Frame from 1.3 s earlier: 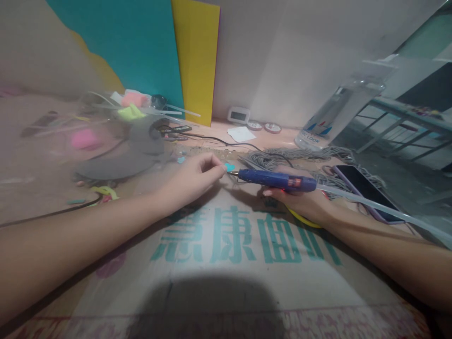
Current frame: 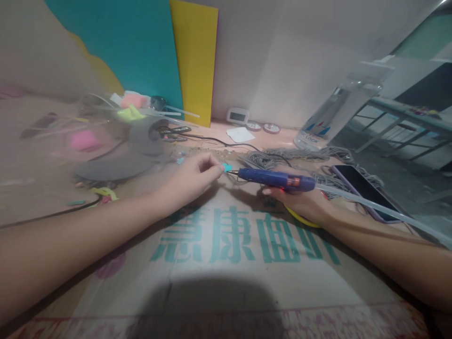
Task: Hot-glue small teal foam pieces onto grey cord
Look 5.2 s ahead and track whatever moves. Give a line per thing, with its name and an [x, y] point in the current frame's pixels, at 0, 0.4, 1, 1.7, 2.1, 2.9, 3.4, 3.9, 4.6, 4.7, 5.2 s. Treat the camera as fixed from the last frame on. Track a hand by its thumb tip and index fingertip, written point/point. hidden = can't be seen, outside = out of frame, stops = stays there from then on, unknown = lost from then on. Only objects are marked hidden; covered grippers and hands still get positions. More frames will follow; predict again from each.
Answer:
blue hot glue gun: hidden [277, 178] [278, 177] [279, 176] [302, 134] [260, 127] stops
small teal foam piece: [227, 168] [226, 167] [226, 167] [225, 168] [235, 183] [207, 139] [210, 145] [214, 149] [221, 158] [225, 165] [234, 183]
short grey cord: [237, 185] [237, 185] [237, 185] [237, 185] [237, 185] [237, 185] [237, 185] [227, 166] [233, 173] [234, 173] [240, 165]
left hand: [223, 168]/[217, 175] [222, 168]/[216, 175] [221, 168]/[216, 176] [223, 168]/[216, 175] [230, 183]/[226, 189] [205, 142]/[202, 149] [206, 147]/[203, 154] [212, 151]/[208, 157] [220, 159]/[214, 166] [225, 164]/[217, 170] [236, 181]/[230, 186]

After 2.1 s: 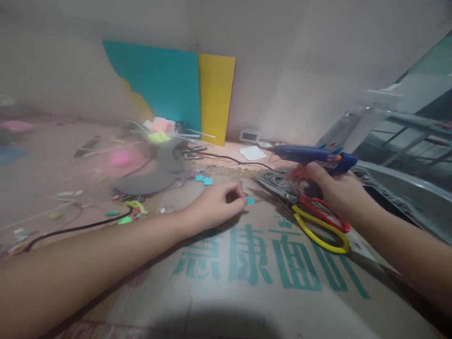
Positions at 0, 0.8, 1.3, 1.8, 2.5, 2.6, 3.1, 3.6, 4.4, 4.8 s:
blue hot glue gun: [314, 158] [271, 147] stops
small teal foam piece: [250, 201] [225, 159] [227, 165] [231, 169] [236, 177] [240, 183] [249, 201] [244, 187] stops
short grey cord: [257, 199] [257, 199] [257, 199] [242, 185] [249, 192] [250, 192] [255, 185] [260, 201] [253, 201] [252, 203]
left hand: [245, 201]/[241, 206] [223, 163]/[220, 168] [223, 167]/[220, 173] [228, 170]/[225, 175] [236, 178]/[230, 184] [241, 182]/[233, 187] [252, 200]/[245, 204] [242, 188]/[236, 194] stops
right hand: [300, 163]/[289, 177] [276, 154]/[282, 156] [254, 186]/[250, 188] [251, 193]/[243, 198] [252, 184]/[251, 186] [253, 181]/[251, 183] [256, 172]/[257, 173] [256, 190]/[259, 192] [255, 190]/[256, 191] [252, 195]/[251, 197]

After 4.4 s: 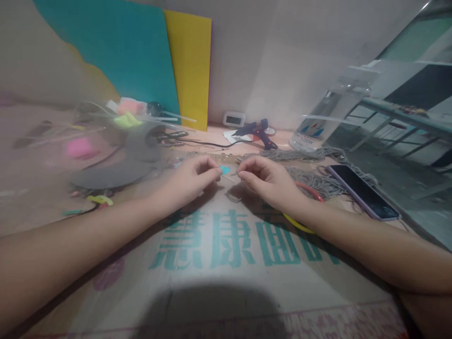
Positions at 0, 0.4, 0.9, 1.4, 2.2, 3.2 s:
left hand: [222, 171]/[216, 178] [222, 174]/[218, 181] [224, 175]/[220, 182] [225, 176]/[220, 183] [229, 180]/[225, 187] [227, 182]/[223, 188]
right hand: [238, 174]/[239, 175] [235, 180]/[234, 182] [235, 179]/[233, 182] [234, 181]/[230, 172] [233, 175]/[235, 179] [232, 175]/[232, 180]

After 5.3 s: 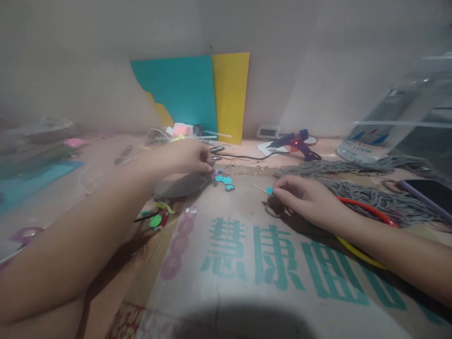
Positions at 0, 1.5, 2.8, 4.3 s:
left hand: [212, 171]/[207, 169] [200, 167]/[195, 171] [219, 206]/[219, 201] [217, 187]/[222, 188]

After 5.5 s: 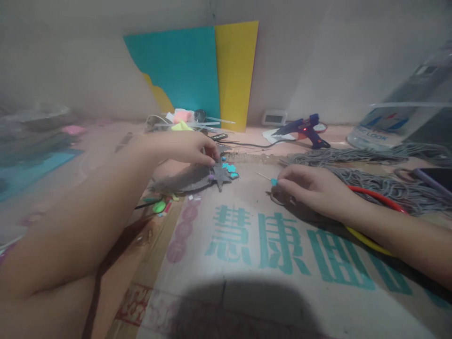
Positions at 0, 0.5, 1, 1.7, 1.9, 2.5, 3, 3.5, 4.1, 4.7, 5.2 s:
grey felt star: [220, 175] [220, 176] [220, 176] [213, 168] [215, 168] [218, 168] [224, 162] [225, 158] [224, 157] [223, 158] [223, 163]
left hand: [214, 165]/[215, 162] [220, 163]/[216, 146] [206, 154]/[206, 135] [207, 166]/[199, 166] unknown

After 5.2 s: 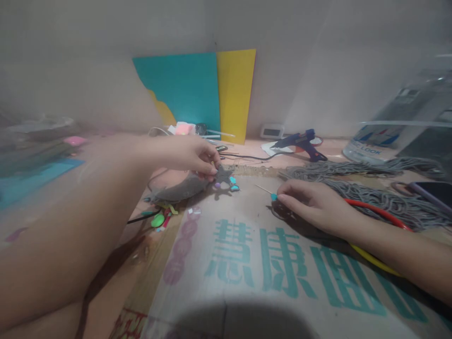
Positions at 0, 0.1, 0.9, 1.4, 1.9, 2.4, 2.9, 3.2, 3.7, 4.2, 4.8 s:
grey felt star: [223, 176] [223, 176] [223, 175] [223, 176] [216, 179] [216, 179] [216, 180] [215, 182] hidden hidden hidden
left hand: [216, 174]/[216, 173] [215, 174]/[215, 173] [214, 173]/[215, 173] [212, 174]/[214, 174] [209, 175]/[210, 175] [209, 178]/[211, 178] [208, 179]/[209, 179] [208, 178]/[209, 178] [264, 162]/[266, 174] [276, 198]/[270, 202] [273, 197]/[267, 205]

